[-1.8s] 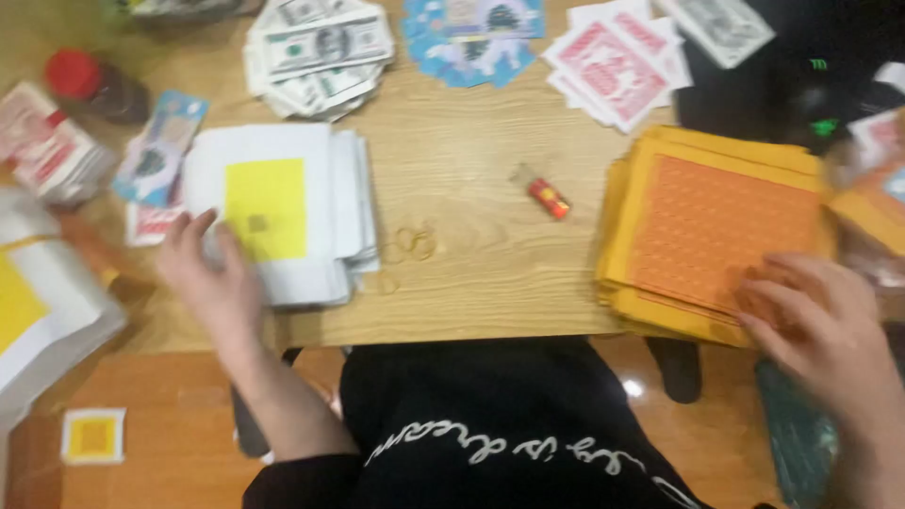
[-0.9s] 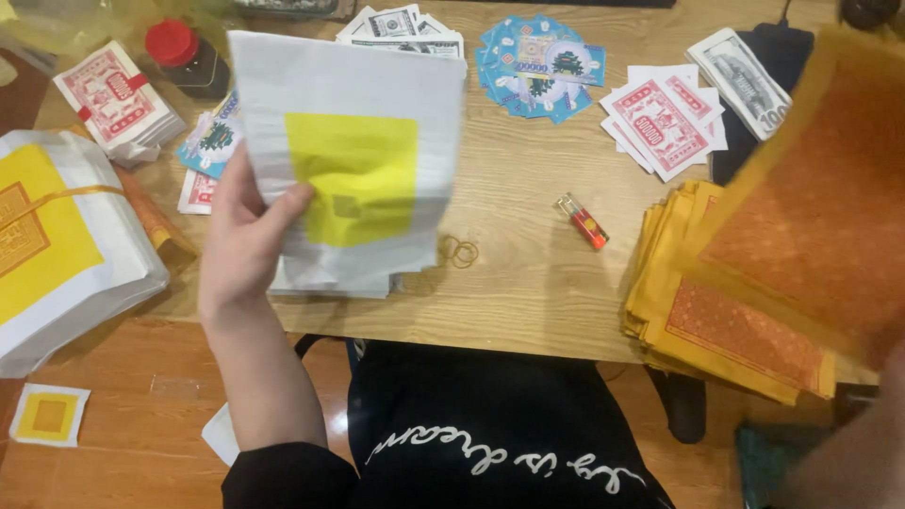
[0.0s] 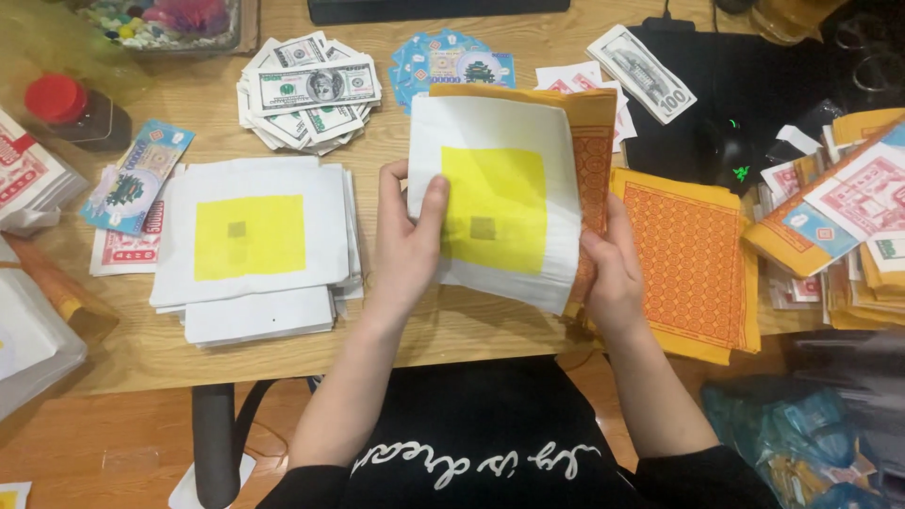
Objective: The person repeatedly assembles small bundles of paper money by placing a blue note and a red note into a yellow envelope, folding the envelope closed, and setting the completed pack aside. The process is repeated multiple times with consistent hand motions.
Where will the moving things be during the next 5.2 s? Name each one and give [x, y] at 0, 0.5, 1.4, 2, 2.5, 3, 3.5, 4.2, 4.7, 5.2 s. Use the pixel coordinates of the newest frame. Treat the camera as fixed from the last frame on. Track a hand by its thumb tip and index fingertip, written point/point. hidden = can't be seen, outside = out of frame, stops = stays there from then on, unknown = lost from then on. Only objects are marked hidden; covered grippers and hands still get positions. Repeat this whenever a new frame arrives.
white joss paper with yellow square: [492, 201] [513, 210] [522, 217] [524, 275] [561, 269] hidden hidden [369, 253] hidden hidden
orange patterned joss paper: [591, 191] [604, 219] [549, 144] [540, 234] [563, 209] [541, 308] [537, 327] [326, 232] [343, 225] [359, 239]
blue paper note: [460, 68] [460, 68] [460, 68] [460, 68] [460, 68] [460, 68] [460, 68] [430, 70] [422, 64] [304, 237]
left hand: [433, 182]/[423, 171] [455, 190]/[437, 172] [462, 201]/[437, 176] [482, 265]/[490, 257] [436, 274]/[421, 263] [445, 287]/[461, 290] [505, 302]/[521, 274] [298, 219]/[308, 199] [313, 214]/[314, 196] [332, 231]/[330, 200]
right hand: [603, 245]/[610, 203] [596, 225]/[587, 182] [552, 256]/[568, 209] [604, 312]/[601, 245] [631, 244]/[624, 200] [656, 259]/[604, 271] [563, 236]/[517, 223] [477, 96]/[452, 65] [455, 63]/[460, 54] [357, 258]/[322, 258]

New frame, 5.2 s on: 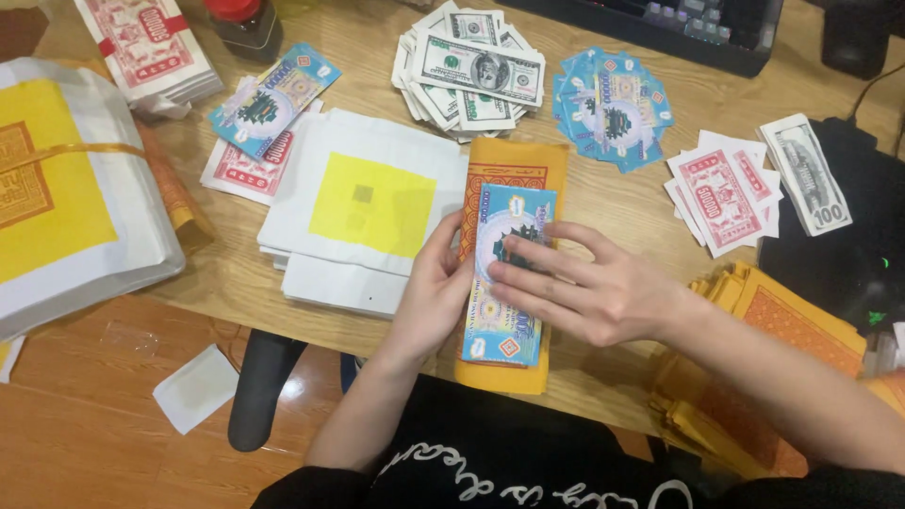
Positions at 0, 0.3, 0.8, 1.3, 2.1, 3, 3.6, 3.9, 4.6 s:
white joss paper with yellow square: hidden hidden hidden [448, 230] [472, 277] hidden hidden hidden [638, 249]
orange patterned joss paper: [509, 266] [453, 245] [397, 222] [403, 228] [437, 258] [510, 260] [585, 272] [579, 268] [621, 290]
blue paper note: [509, 274] [447, 249] [390, 226] [399, 243] [432, 274] [514, 267] [585, 286] [583, 283] [615, 333]
imitation hundred-dollar note: [478, 69] [478, 69] [452, 62] [445, 173] [472, 236] hidden hidden hidden hidden
red and white paper note: [718, 198] [718, 198] [718, 198] [718, 198] [715, 198] [750, 190] [635, 265] [610, 278] [601, 327]
left hand: [488, 249]/[490, 212] [432, 239]/[430, 202] [375, 221]/[374, 181] [385, 233]/[377, 190] [422, 256]/[420, 211] [496, 258]/[494, 220] [558, 269]/[553, 227] [554, 267]/[548, 221] [580, 319]/[578, 264]
right hand: [529, 302]/[490, 286] [501, 314]/[440, 266] [499, 85]/[462, 47] [452, 229]/[436, 226] [715, 169]/[718, 162] [774, 173]/[767, 173] [644, 297]/[645, 298] [636, 329]/[629, 298] [670, 317]/[677, 291]

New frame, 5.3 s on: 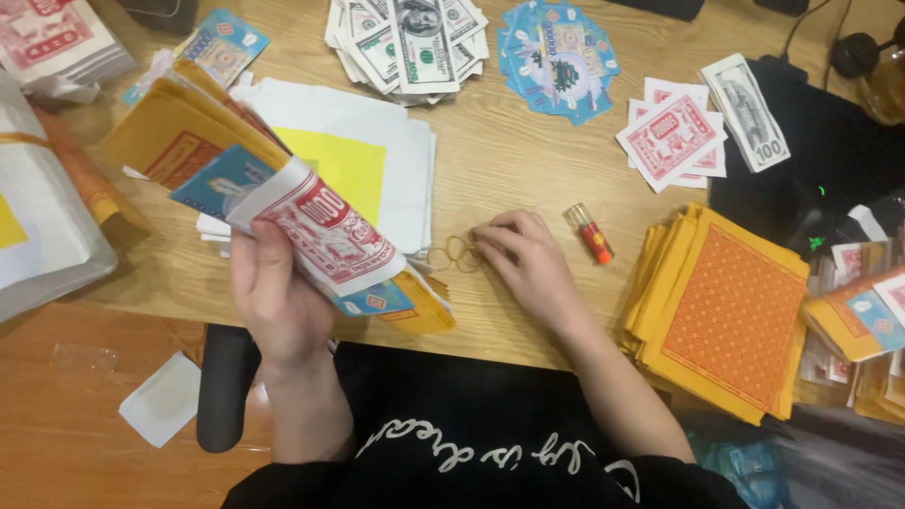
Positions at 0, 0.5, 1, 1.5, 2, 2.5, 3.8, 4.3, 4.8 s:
white joss paper with yellow square: hidden hidden hidden [523, 172] [540, 170] [584, 200] hidden hidden hidden
orange patterned joss paper: [276, 205] [382, 227] [476, 257] [561, 274] [561, 287] [608, 278] [683, 233] [684, 226] [736, 283]
blue paper note: [247, 198] [368, 212] [472, 241] [562, 258] [559, 268] [605, 284] [694, 216] [699, 197] [756, 264]
red and white paper note: [320, 229] [409, 248] [491, 279] [566, 292] [562, 304] [604, 306] [671, 262] [680, 245] [732, 298]
thin rubber band: [475, 243] [474, 251] hidden hidden hidden hidden [648, 231] [670, 202] [714, 261]
left hand: [251, 226]/[247, 175] [352, 222]/[362, 180] [418, 238]/[435, 201] [501, 244]/[514, 217] [512, 253]/[527, 221] [538, 256]/[543, 220] [585, 256]/[592, 162] [575, 240]/[568, 161] [592, 290]/[592, 209]
right hand: [477, 248]/[473, 234] [473, 260]/[474, 238] [484, 246]/[486, 237] [539, 259]/[546, 226] [587, 271]/[560, 287] [564, 264]/[589, 227] [645, 214]/[669, 189] [646, 224]/[633, 221] [686, 225]/[675, 218]

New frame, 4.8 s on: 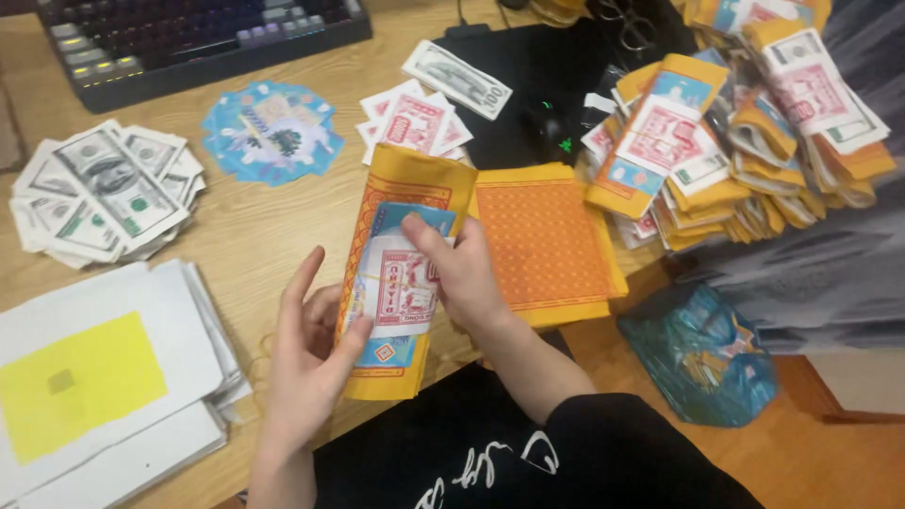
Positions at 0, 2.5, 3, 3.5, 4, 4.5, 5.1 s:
orange patterned joss paper: [403, 271] [640, 147] stops
blue paper note: [407, 247] [615, 183] stops
red and white paper note: [402, 287] [649, 134] stops
thin rubber band: [402, 254] [653, 134] hidden hidden hidden hidden hidden
white joss paper with yellow square: [82, 385] [82, 385] [82, 385] [64, 368] [34, 365] [378, 291] [385, 281]
orange patterned joss paper: [537, 243] [537, 243] [545, 231] [537, 235] [510, 250] [461, 186] [445, 206]
left hand: [368, 322]/[332, 255] [63, 397]/[40, 382] [74, 412]/[19, 393] [107, 427]/[91, 377] [36, 400]/[39, 364] [301, 281]/[301, 266] [320, 264]/[313, 307]
right hand: [408, 221]/[406, 218] [616, 220]/[609, 227] [575, 226]/[588, 214] [579, 213]/[579, 201] [570, 260]/[566, 253] [468, 243]/[472, 173] [460, 253]/[438, 197]

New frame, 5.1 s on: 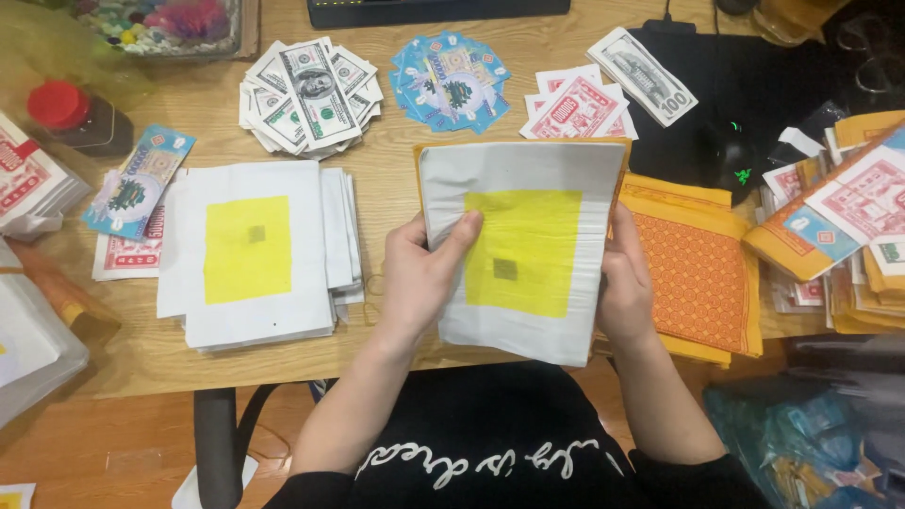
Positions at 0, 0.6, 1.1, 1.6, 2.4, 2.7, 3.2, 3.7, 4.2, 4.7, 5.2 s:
white joss paper with yellow square: [520, 252] [518, 247] [523, 251] [534, 278] [517, 259] [516, 284] [534, 336] [465, 268] [410, 213] [392, 225] [385, 235]
orange patterned joss paper: [617, 198] [609, 198] [613, 206] [582, 182] [532, 179] [526, 222] [551, 283] [501, 257] [371, 220] [349, 235] [343, 233]
blue paper note: [452, 82] [452, 82] [452, 82] [452, 82] [452, 82] [452, 82] [452, 82] [452, 82] [452, 82] [441, 82] [452, 33]
left hand: [478, 214]/[458, 251] [478, 215]/[463, 252] [477, 223]/[469, 231] [457, 234]/[469, 210] [442, 251]/[452, 237] [441, 297]/[461, 271] [424, 290]/[495, 271] [490, 245]/[497, 237] [361, 223]/[363, 214] [336, 239]/[339, 226] [326, 236]/[336, 220]
right hand: [602, 251]/[599, 189] [583, 248]/[592, 189] [585, 248]/[595, 200] [593, 270]/[588, 229] [594, 289]/[574, 236] [597, 292]/[573, 256] [634, 267]/[574, 256] [552, 150]/[521, 171] [481, 160]/[479, 140] [423, 101]/[455, 62] [480, 48]/[476, 35]

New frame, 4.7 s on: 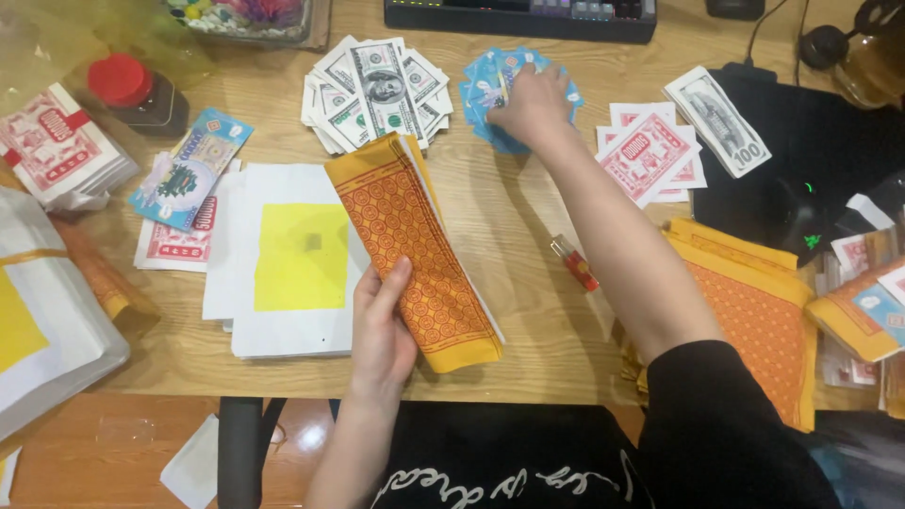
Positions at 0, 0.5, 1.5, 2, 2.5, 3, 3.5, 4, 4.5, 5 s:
white joss paper with yellow square: [455, 247] [445, 257] hidden hidden [372, 239] [399, 230] [411, 254] [420, 254] [431, 249] hidden
orange patterned joss paper: [414, 254] [409, 252] [475, 285] [346, 253] [342, 248] [374, 250] [387, 261] [397, 263] [405, 261] [462, 269]
blue paper note: [512, 96] [534, 49] [475, 290] [340, 251] [334, 249] [366, 255] [380, 267] [398, 269] [403, 265] [462, 265]
imitation hundred-dollar note: [385, 88] [385, 88] [385, 88] [377, 83] [383, 52] [412, 219] hidden hidden hidden hidden
red and white paper note: [645, 156] [645, 156] [645, 156] [645, 156] [645, 156] [645, 156] [645, 156] [637, 165] [636, 170] [662, 163]
left hand: [406, 262]/[407, 246] [398, 258]/[404, 239] [450, 283]/[462, 255] [331, 269]/[327, 245] [334, 267]/[332, 242] [370, 270]/[366, 240] [384, 282]/[382, 255] [398, 282]/[399, 253] [403, 280]/[403, 247] [451, 281]/[445, 249]
right hand: [491, 114]/[529, 77] [563, 69]/[559, 54] [499, 315]/[463, 309] [358, 96]/[376, 78] [421, 76]/[419, 88] [436, 269]/[409, 250] [549, 201]/[537, 180] [655, 175]/[624, 136] [650, 176]/[640, 133] [705, 175]/[687, 153]

